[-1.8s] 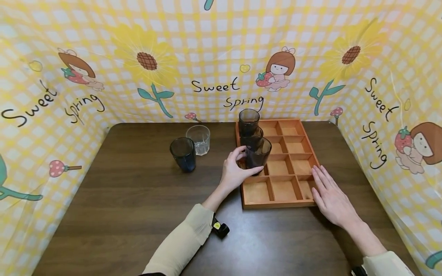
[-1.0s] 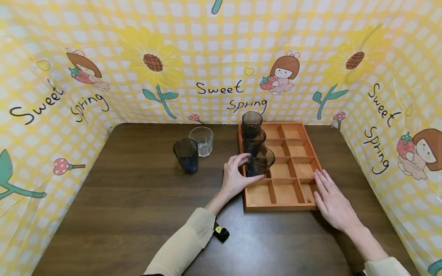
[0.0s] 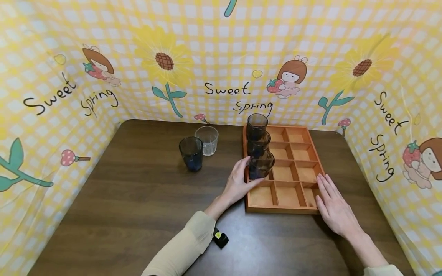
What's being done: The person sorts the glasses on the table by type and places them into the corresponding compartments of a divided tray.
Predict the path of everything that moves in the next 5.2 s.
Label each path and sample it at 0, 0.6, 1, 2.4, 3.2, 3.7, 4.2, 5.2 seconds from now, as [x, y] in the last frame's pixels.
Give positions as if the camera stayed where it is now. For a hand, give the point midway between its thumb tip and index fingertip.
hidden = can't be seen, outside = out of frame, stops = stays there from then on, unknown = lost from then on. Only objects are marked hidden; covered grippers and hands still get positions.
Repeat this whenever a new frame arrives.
left hand: [249, 167] [247, 166] [228, 171] [177, 163] [185, 155] [186, 154] [186, 154] [189, 152]

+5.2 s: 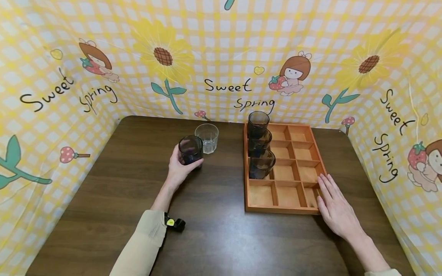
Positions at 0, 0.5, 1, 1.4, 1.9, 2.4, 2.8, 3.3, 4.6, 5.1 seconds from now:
smoky dark glass tumbler: [191, 152] [199, 156] [210, 163] [217, 168] [228, 176] [240, 180] [253, 182] [257, 182] [262, 188] [263, 186]
left hand: [189, 150] [197, 153] [207, 160] [214, 165] [226, 173] [238, 178] [249, 180] [255, 180] [257, 188] [258, 187]

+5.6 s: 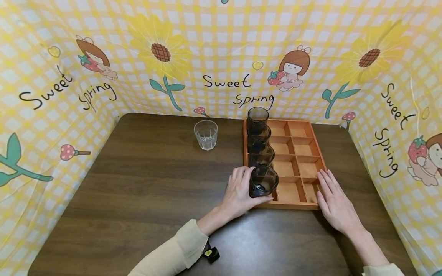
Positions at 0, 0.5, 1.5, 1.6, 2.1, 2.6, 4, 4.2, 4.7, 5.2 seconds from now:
clear faceted glass: [205, 134] [205, 134] [205, 134] [205, 134] [206, 135] [209, 136] [267, 122] [274, 118] [284, 114] [282, 114]
left hand: [256, 183] [238, 178] [193, 135] [193, 134] [200, 132] [204, 131] [259, 111] [266, 109] [275, 109] [276, 112]

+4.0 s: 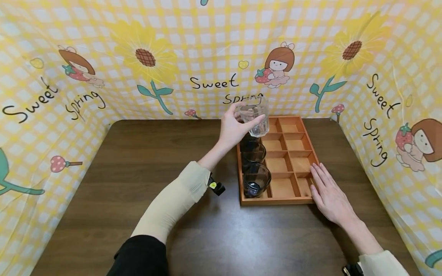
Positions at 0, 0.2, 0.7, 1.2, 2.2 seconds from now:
clear faceted glass: [254, 120] [261, 116] [272, 111] [270, 112] [270, 118]
left hand: [247, 110] [254, 107] [263, 107] [265, 110] [265, 117]

